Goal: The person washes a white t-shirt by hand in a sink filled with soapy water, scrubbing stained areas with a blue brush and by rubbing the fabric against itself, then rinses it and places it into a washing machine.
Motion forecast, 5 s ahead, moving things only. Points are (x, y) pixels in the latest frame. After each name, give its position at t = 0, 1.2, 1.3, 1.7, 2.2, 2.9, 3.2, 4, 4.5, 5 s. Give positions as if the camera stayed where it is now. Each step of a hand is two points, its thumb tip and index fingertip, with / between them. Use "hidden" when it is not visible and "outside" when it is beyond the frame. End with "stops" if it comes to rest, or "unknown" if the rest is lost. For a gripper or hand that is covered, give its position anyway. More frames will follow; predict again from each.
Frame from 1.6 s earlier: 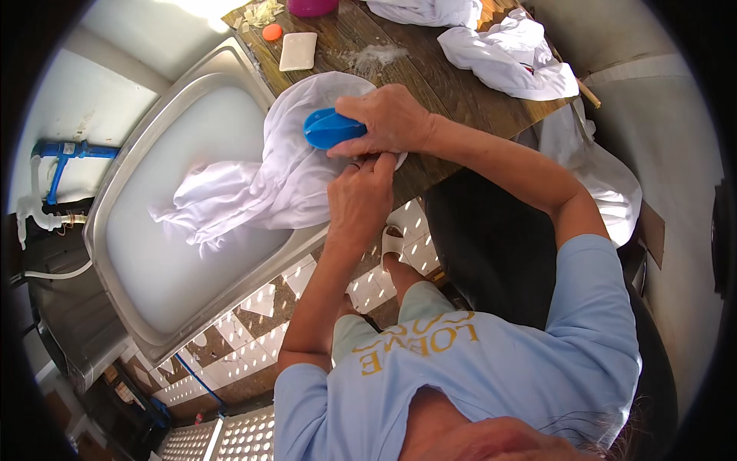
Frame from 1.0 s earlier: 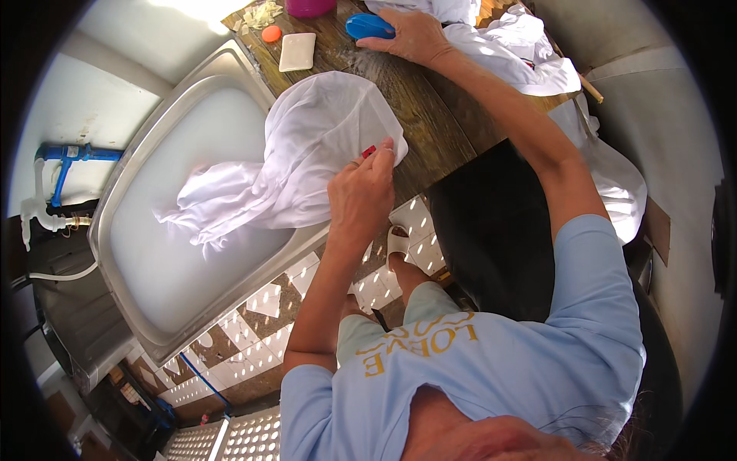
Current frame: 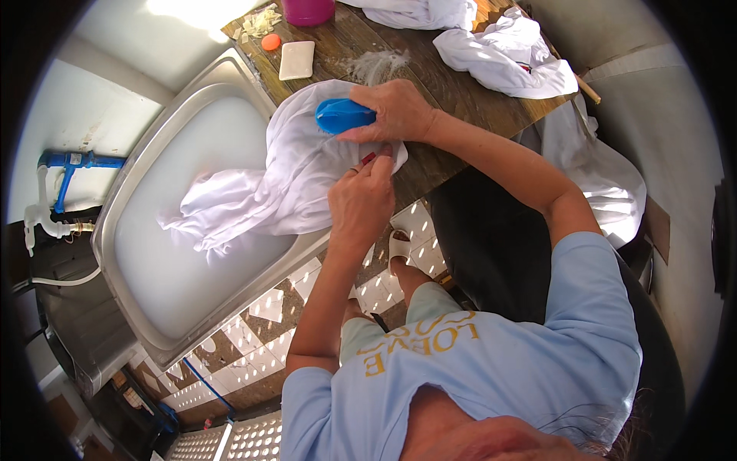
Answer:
white t-shirt with red label: (294, 175) (297, 173) (295, 172) (296, 172) (294, 191) (280, 184) (288, 186) (285, 167) (168, 168) (248, 201)
blue scrub brush: (348, 115) (429, 62) stops
left hand: (384, 176)/(390, 153) (306, 86)/(316, 89) (302, 84)/(309, 92) (314, 76)/(308, 99) (331, 78)/(320, 91) (320, 76)/(313, 87) (327, 69)/(317, 82) (288, 58)/(273, 98) (91, 88)/(104, 131) (222, 160)/(223, 173)
right hand: (344, 136)/(366, 106) (340, 100)/(332, 105) (339, 100)/(332, 105) (357, 101)/(357, 104) (336, 66)/(315, 91) (330, 65)/(305, 80) (337, 61)/(310, 76) (343, 55)/(328, 81) (130, 48)/(156, 63) (227, 149)/(239, 149)

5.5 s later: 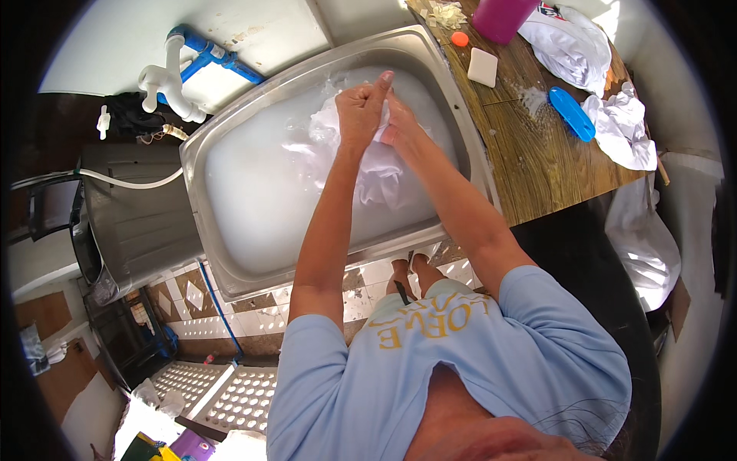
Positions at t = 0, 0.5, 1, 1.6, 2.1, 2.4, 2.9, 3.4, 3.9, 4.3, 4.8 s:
white t-shirt with red label: (366, 156) (357, 153) (359, 173) (357, 159) (353, 162) (356, 153) (367, 150) (354, 168) (360, 160) (354, 168) (338, 145)
left hand: (381, 85)/(380, 103) (388, 91)/(381, 102) (363, 89)/(357, 101) (327, 110)/(335, 133) (324, 116)/(331, 123) (324, 110)/(327, 116) (339, 106)/(340, 119) (346, 87)/(342, 106) (348, 71)/(352, 98) (373, 88)/(362, 109) (284, 105)/(286, 127)
right hand: (379, 85)/(370, 100) (377, 89)/(368, 99) (372, 91)/(357, 105) (362, 82)/(359, 102) (353, 103)/(348, 99) (366, 93)/(362, 95) (375, 85)/(371, 88) (350, 95)/(340, 101) (376, 86)/(369, 101) (367, 87)/(353, 101) (371, 95)/(366, 90)

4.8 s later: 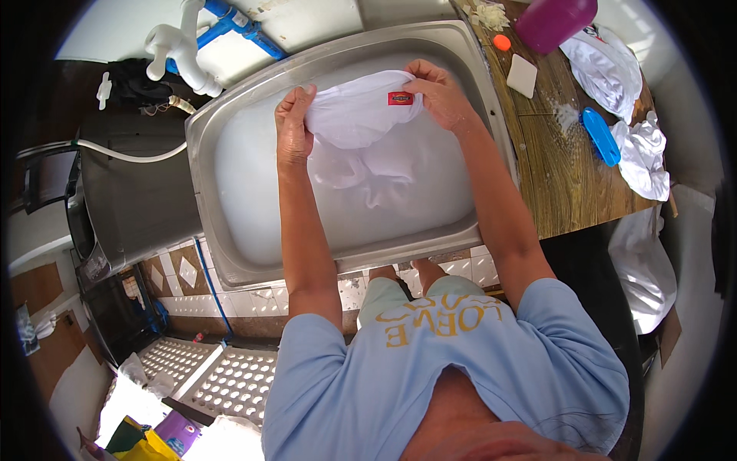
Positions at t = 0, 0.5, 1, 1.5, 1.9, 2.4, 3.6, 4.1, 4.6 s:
white t-shirt with red label: (363, 133) (371, 135) (377, 131) (370, 162) (370, 136) (379, 129) (365, 137) (370, 158) (370, 143)
left hand: (308, 82)/(307, 106) (323, 84)/(326, 95) (323, 82)/(344, 84) (375, 68)/(372, 79) (330, 42)/(325, 76) (348, 67)/(349, 91) (427, 78)/(422, 88) (354, 70)/(350, 96) (333, 89)/(336, 109)
right hand: (405, 84)/(400, 78) (411, 73)/(412, 74) (407, 57)/(393, 65) (380, 68)/(365, 77) (374, 87)/(370, 87) (420, 61)/(425, 65) (413, 66)/(395, 70) (387, 66)/(376, 87) (402, 50)/(395, 64)

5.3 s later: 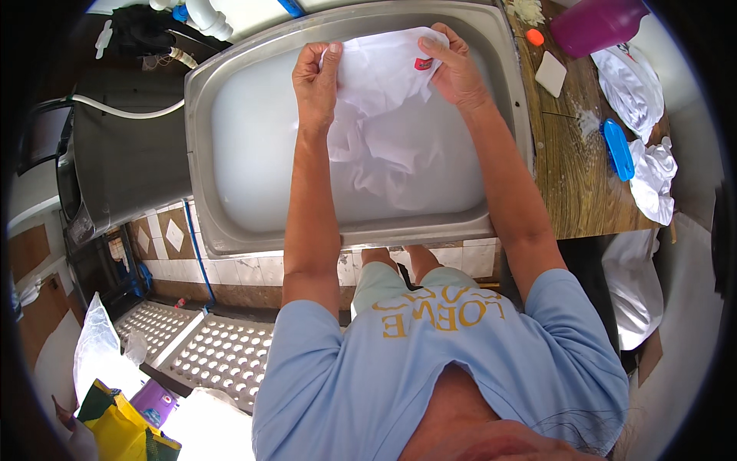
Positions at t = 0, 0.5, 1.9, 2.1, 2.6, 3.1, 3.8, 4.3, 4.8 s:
white t-shirt with red label: (380, 106) (390, 122) (383, 113) (373, 112) (378, 129) (380, 103) (383, 109) (383, 126) (386, 87)
left hand: (337, 45)/(339, 55) (383, 75)/(364, 73) (345, 21)/(364, 47) (469, 65)/(461, 92) (406, 43)/(390, 65) (331, 41)/(331, 61) (349, 54)/(360, 63) (429, 36)/(419, 52) (356, 0)/(338, 27)
right hand: (423, 41)/(433, 42) (412, 59)/(428, 62) (441, 29)/(428, 52) (429, 43)/(413, 54) (415, 36)/(405, 61) (443, 26)/(448, 36) (438, 33)/(423, 35) (414, 43)/(403, 44) (476, 15)/(459, 16)

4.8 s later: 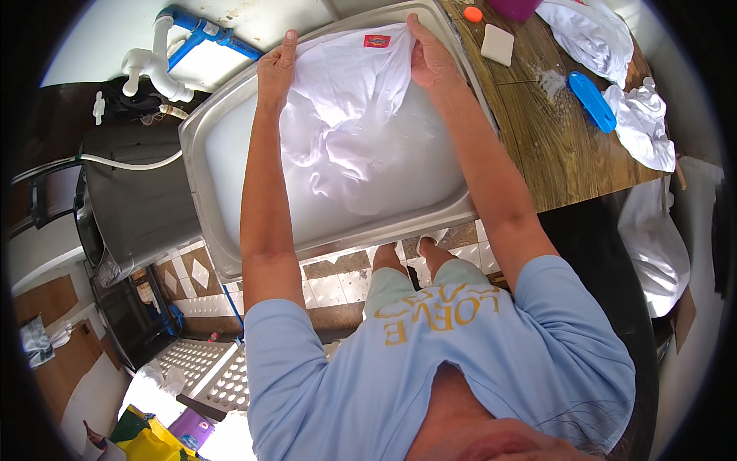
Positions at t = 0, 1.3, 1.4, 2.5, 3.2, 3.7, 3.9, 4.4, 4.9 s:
white t-shirt with red label: (346, 104) (348, 132) (353, 130) (345, 142) (328, 117) (346, 124) (352, 124) (354, 124) (349, 110)
left hand: (298, 35)/(291, 62) (339, 69)/(325, 84) (342, 75)/(326, 89) (375, 56)/(362, 72) (285, 64)/(295, 79) (323, 85)/(317, 75) (339, 108)/(333, 91) (317, 129)/(313, 116) (293, 115)/(281, 115)
right hand: (405, 13)/(394, 20) (391, 47)/(383, 59) (401, 45)/(393, 56) (369, 56)/(360, 57) (398, 39)/(377, 48) (391, 59)/(404, 57) (377, 78)/(395, 50) (379, 101)/(381, 85) (352, 138)/(353, 119)

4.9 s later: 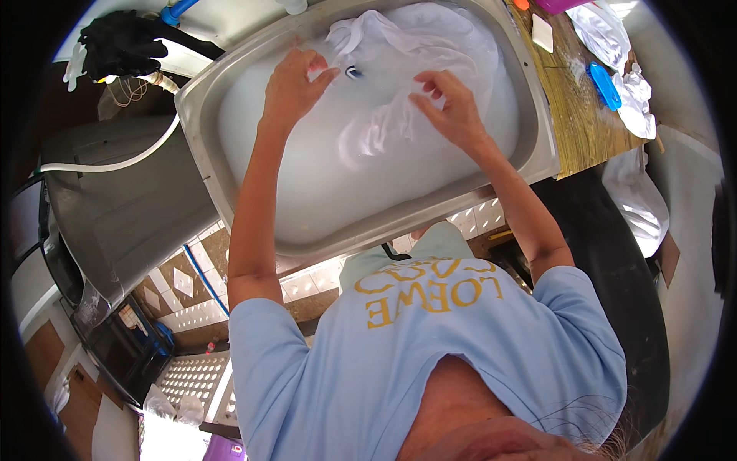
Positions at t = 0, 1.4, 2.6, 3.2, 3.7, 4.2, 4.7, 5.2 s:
white t-shirt with red label: (415, 71) (391, 81) (406, 80) (441, 101) (621, 209) (525, 103) (405, 98) (409, 99)
left hand: (344, 72)/(322, 73) (268, 91)/(259, 89) (297, 101)/(281, 101) (313, 83)/(309, 78) unknown
right hand: (416, 101)/(418, 81) (419, 53)/(429, 52) (531, 50)/(509, 39) (529, 45)/(506, 44) unknown

